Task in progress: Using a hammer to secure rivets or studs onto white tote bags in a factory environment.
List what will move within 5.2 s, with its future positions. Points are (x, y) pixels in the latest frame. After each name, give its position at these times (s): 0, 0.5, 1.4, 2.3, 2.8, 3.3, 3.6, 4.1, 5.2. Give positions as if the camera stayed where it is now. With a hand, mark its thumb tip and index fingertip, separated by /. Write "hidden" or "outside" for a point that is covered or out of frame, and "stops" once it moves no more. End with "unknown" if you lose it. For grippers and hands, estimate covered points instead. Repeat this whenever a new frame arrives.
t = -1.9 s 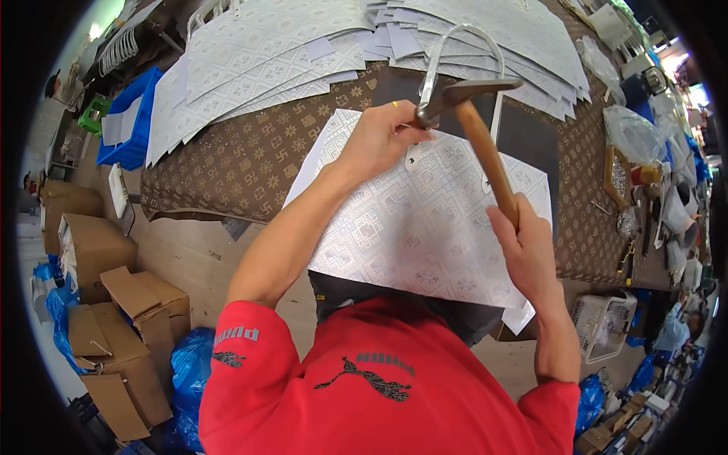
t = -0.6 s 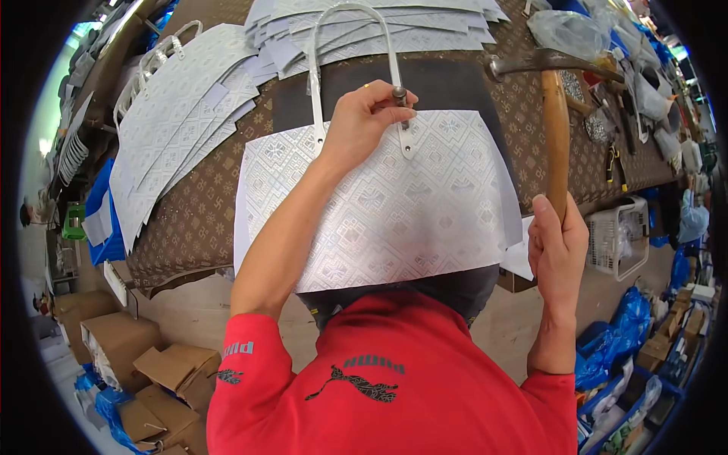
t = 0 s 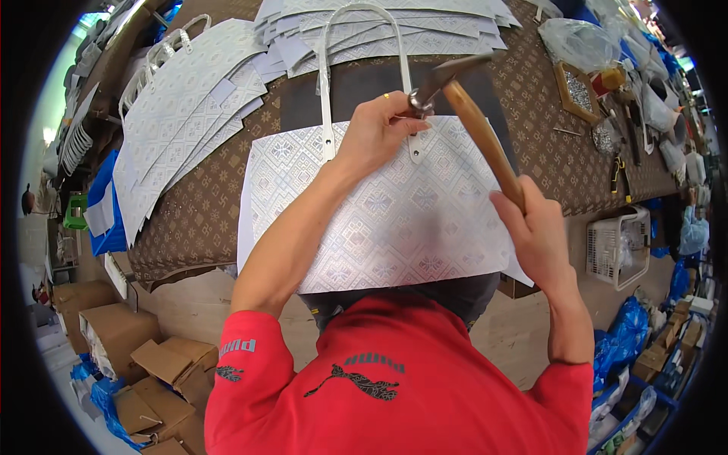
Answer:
wooden-handled hammer: (480, 134) (614, 146) (548, 188) (548, 188) (548, 188) (548, 188) (545, 175) (558, 171) (561, 169)
metal rivet punch: (414, 111) (425, 132) (354, 137) (345, 165) (338, 164) (310, 13) outside (179, 134) hidden
white patterned tote panel with handle: (381, 205) (381, 205) (381, 205) (381, 205) (381, 205) (404, 61) outside (380, 4) (380, 4)
white patterned tote panel with handle: (180, 108) (180, 108) (180, 108) (180, 108) (180, 108) (180, 108) (180, 108) (186, 89) (393, 171)
left hand: (419, 128)/(425, 118) (419, 146)/(431, 136) (372, 170)/(358, 130) (358, 166)/(351, 139) (351, 165)/(345, 137) (330, 23)/(311, 15) outside (185, 130)/(181, 127) (338, 251)/(353, 229)
right hand: (495, 201)/(504, 204) (568, 233)/(569, 243) (575, 162)/(580, 174) outside (603, 12)/(607, 8) (582, 166)/(583, 163) (532, 213)/(549, 202) (558, 211)/(551, 206) (559, 197)/(549, 195)

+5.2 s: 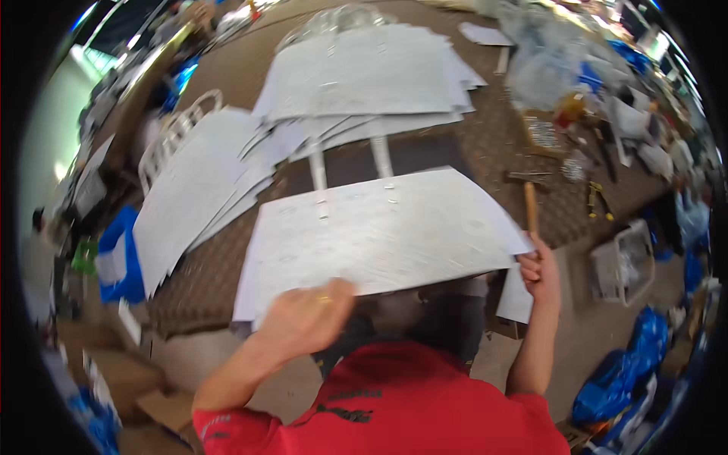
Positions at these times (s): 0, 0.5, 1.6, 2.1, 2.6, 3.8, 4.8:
wooden-handled hammer: (531, 208) (558, 201) (395, 174) (450, 146) (483, 156) (497, 185) (527, 177)
metal rivet punch: hidden (296, 200) (322, 187) (331, 201) (365, 173) (398, 182) (349, 200)
white patterned tote panel with handle: (381, 239) (379, 256) (379, 256) (379, 256) (379, 256) (379, 256) (386, 263)
left hand: (337, 304)/(348, 286) (308, 210)/(305, 198) (328, 198)/(329, 188) (331, 213)/(335, 203) (372, 185)/(373, 175) (401, 193)/(405, 184) (356, 210)/(343, 193)
right hand: (535, 234)/(525, 235) (542, 246)/(536, 243) (409, 237)/(422, 241) (445, 242)/(454, 243) (479, 224)/(484, 233) (497, 247)/(501, 252) (519, 205)/(520, 217)

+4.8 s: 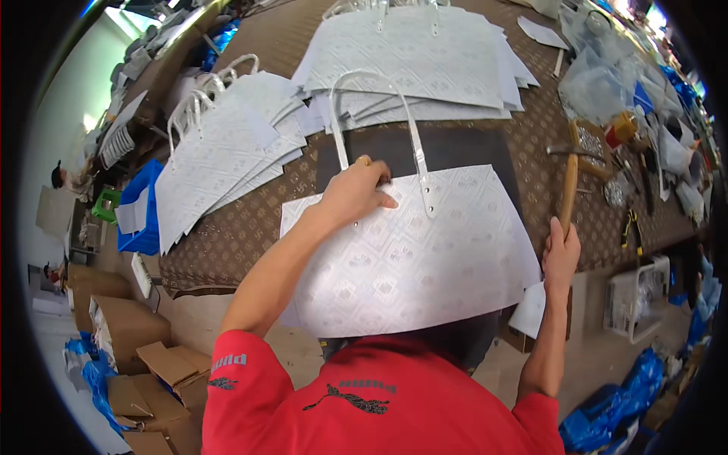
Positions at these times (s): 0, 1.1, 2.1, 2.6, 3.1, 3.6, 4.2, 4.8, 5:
wooden-handled hammer: (569, 191) (577, 195) (581, 181) (579, 212) (537, 142) (476, 177) (398, 223) (557, 215) (560, 204)
metal rivet punch: (381, 182) hidden hidden (327, 182) (347, 182) (344, 197) (351, 204) (423, 163) (422, 165)
white patterned tote panel with handle: (409, 253) (389, 95) stops
white patterned tote panel with handle: (210, 154) (213, 160) (390, 235) (400, 256) stops
left hand: (387, 194)/(376, 173) (232, 190)/(228, 182) (444, 301)/(451, 284) (332, 193)/(333, 180) (353, 197)/(353, 185) (350, 209)/(355, 197) (358, 218)/(361, 207) (429, 176)/(431, 165) (427, 177)/(430, 167)
right hand: (556, 219)/(555, 232) (562, 214)/(558, 226) (553, 220)/(556, 224) (564, 258)/(550, 271) (489, 249)/(491, 262) (470, 254)/(477, 267) (441, 272)/(451, 270) (534, 282)/(534, 290) (544, 276)/(542, 286)

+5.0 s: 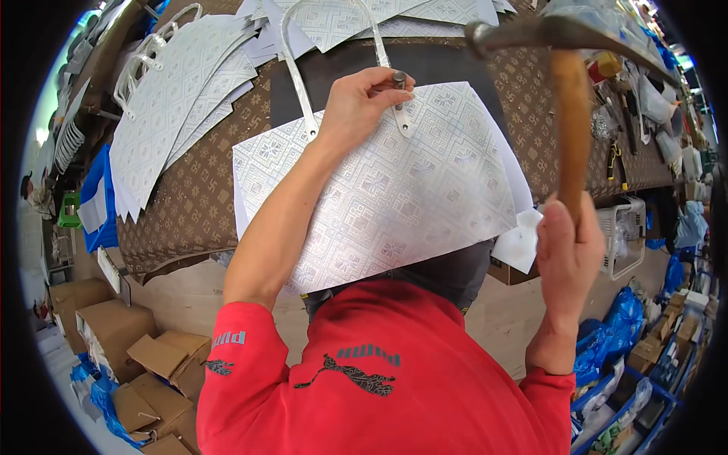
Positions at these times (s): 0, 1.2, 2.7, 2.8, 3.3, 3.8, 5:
wooden-handled hammer: (573, 123) (484, 129) (571, 119) (572, 117) (572, 125) (574, 131) (395, 134)
metal rivet punch: (399, 82) (411, 102) hidden hidden (107, 108) (417, 244) (325, 125)
white patterned tote panel with handle: (165, 108) (165, 108) (167, 92) (167, 92) outside (394, 183) (393, 197)
left hand: (405, 95)/(408, 85) (417, 119)/(419, 108) (197, 116)/(191, 112) (196, 119)/(191, 114) (100, 105)/(99, 83) (419, 252)/(428, 236) (334, 139)/(332, 126)
right hand: (560, 201)/(554, 213) (499, 185)/(506, 198) (555, 138)/(548, 148) (555, 137)/(548, 149) (556, 139)/(550, 151) (556, 149)/(551, 161) (441, 187)/(447, 190)

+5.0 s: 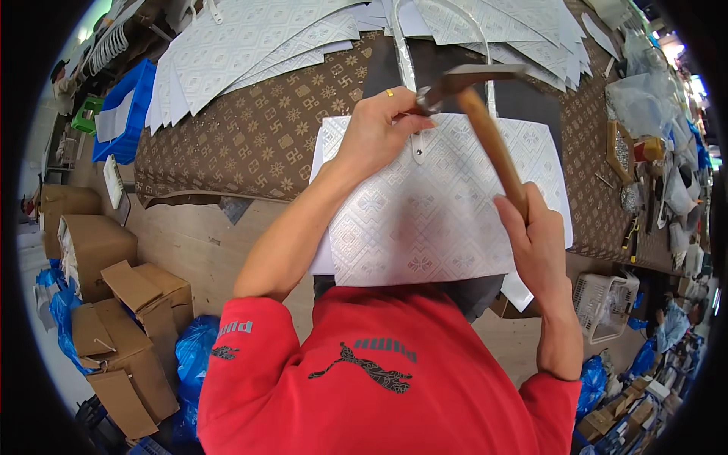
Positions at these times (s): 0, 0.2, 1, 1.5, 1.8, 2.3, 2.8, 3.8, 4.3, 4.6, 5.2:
wooden-handled hammer: (491, 142) (568, 154) (604, 168) (611, 188) (692, 241) (628, 188) (697, 259) (603, 180) (603, 187) (601, 196) (612, 190)
metal rivet punch: (420, 108) (418, 115) (450, 115) (502, 106) (504, 112) (509, 119) (510, 135) hidden hidden hidden hidden
white patterned tote panel with handle: (438, 202) (438, 202) (438, 202) (438, 202) (438, 202) (438, 202) (438, 202) (476, 97) outside outside outside
white patterned tote panel with handle: (245, 40) (245, 40) (245, 40) (245, 40) (245, 40) (245, 40) (245, 40) (245, 40) (245, 40) (245, 40) outside
left hand: (424, 124)/(426, 112) (422, 128)/(428, 116) (453, 130)/(456, 118) (502, 116)/(507, 110) (505, 122)/(509, 114) (508, 132)/(514, 124) (506, 147)/(512, 139) (426, 21)/(423, 8) (470, 64)/(483, 27) (467, 34)/(479, 13) (345, 7)/outside
right hand: (518, 202)/(518, 206) (540, 223)/(538, 232) (557, 240)/(560, 250) (584, 238)/(579, 244) (633, 237)/(623, 241) (596, 238)/(588, 248) (641, 261)/(626, 271) (586, 200)/(575, 212) (584, 205)/(575, 211) (583, 212)/(575, 217) (592, 207)/(583, 215)

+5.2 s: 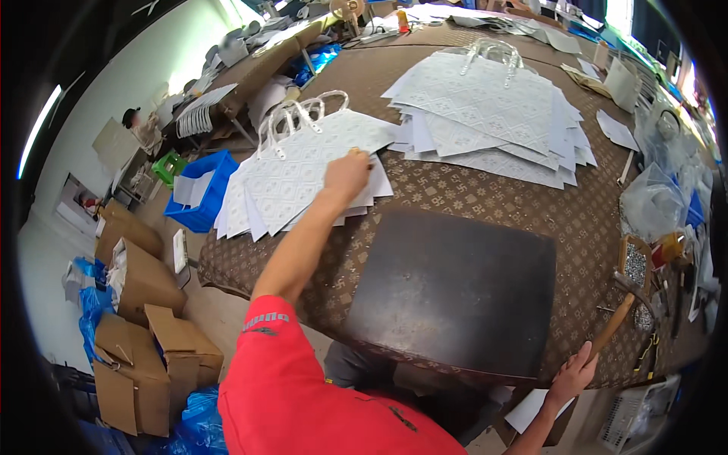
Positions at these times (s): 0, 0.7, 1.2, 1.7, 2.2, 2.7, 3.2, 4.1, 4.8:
wooden-handled hammer: (614, 321) (611, 310) (611, 319) (612, 319) (554, 339) (589, 350) (517, 320) (583, 339) (646, 362)
metal rivet punch: hidden hidden hidden (462, 351) (399, 257) (419, 266) (407, 274) (454, 261) (489, 274)
white patterned tote panel with handle: (313, 165) (319, 166) (341, 99) (431, 341) stops
left hand: (373, 169)/(368, 160) (371, 158)/(367, 157) (314, 128)/(317, 123) (457, 362)/(465, 357) (404, 270)/(408, 260) (418, 278)/(422, 267) (409, 287)/(414, 281) (456, 273)/(462, 264) (485, 287)/(491, 280)
right hand: (591, 344)/(580, 353) (590, 334)/(581, 345) (591, 337)/(581, 348) (592, 343)/(584, 355) (529, 378)/(522, 391) (509, 397)/(505, 403) (480, 379)/(482, 387) (527, 393)/(522, 394) (566, 398)/(560, 403)

